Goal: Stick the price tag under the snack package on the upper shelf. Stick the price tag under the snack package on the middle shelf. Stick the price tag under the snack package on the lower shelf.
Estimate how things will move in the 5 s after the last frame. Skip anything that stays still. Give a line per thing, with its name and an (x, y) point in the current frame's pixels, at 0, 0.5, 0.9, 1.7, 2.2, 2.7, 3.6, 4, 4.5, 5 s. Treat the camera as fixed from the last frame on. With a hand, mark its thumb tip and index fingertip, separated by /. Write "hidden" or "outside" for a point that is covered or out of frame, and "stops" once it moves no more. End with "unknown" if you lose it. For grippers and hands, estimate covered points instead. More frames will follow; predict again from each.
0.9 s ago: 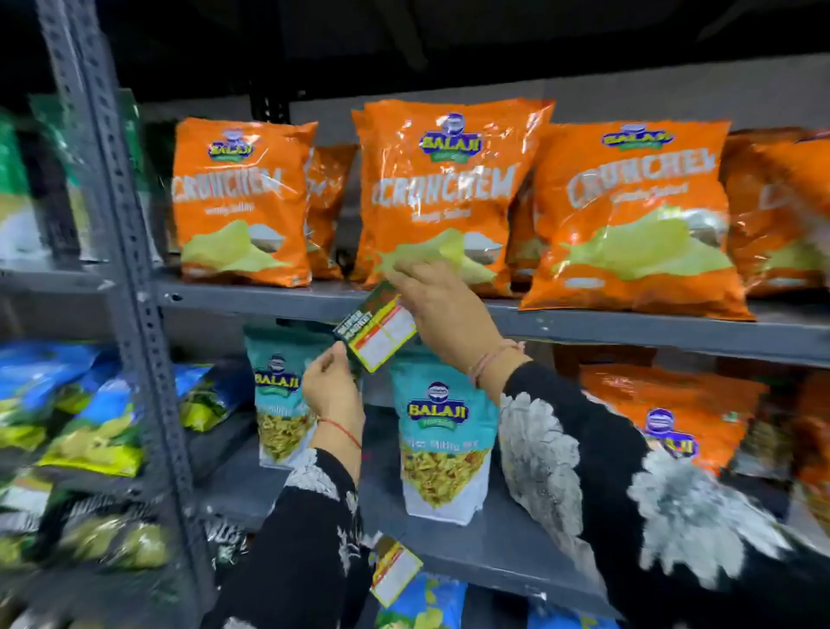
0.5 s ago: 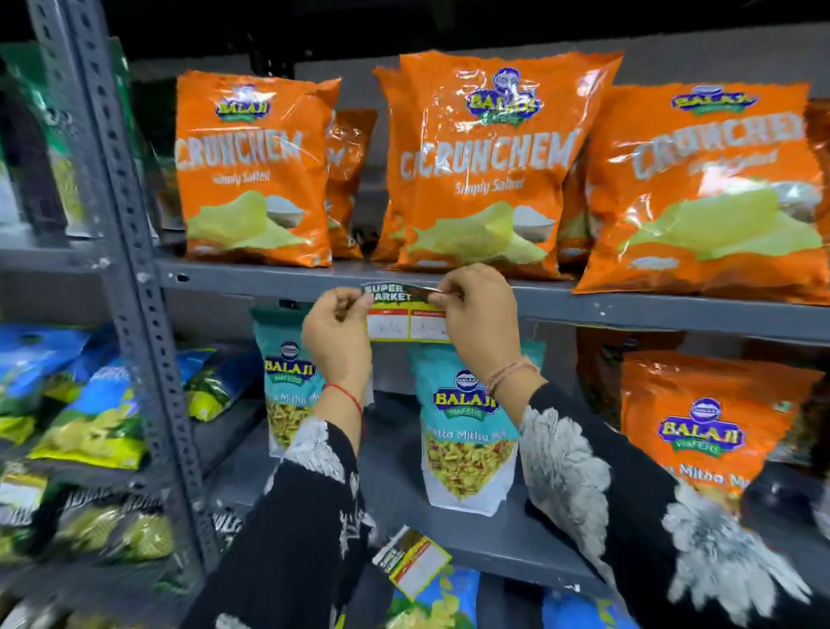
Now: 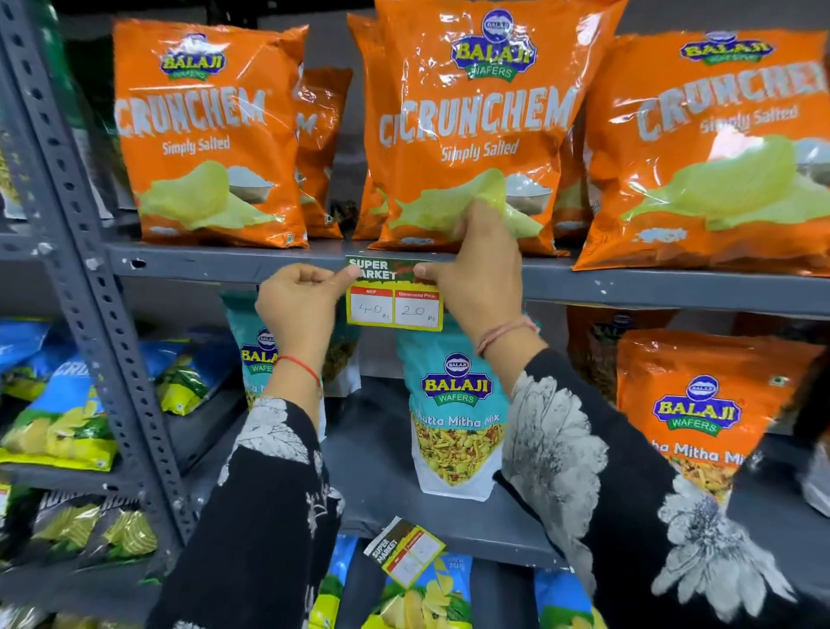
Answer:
yellow supermarket price tag: (405, 551) (405, 551) (405, 551) (405, 551) (405, 551) (405, 551) (399, 551) (399, 573) (406, 562) (401, 563)
left hand: (354, 260)/(336, 279) (397, 331)/(395, 355) outside outside outside outside (368, 584)/(373, 570) (366, 562)/(364, 553) (376, 536)/(373, 544) (357, 549)/(346, 584)
right hand: (414, 260)/(453, 245) (556, 305)/(551, 294) outside outside outside outside (421, 528)/(411, 512) (431, 565)/(425, 566) (434, 546)/(435, 547) (500, 563)/(500, 558)

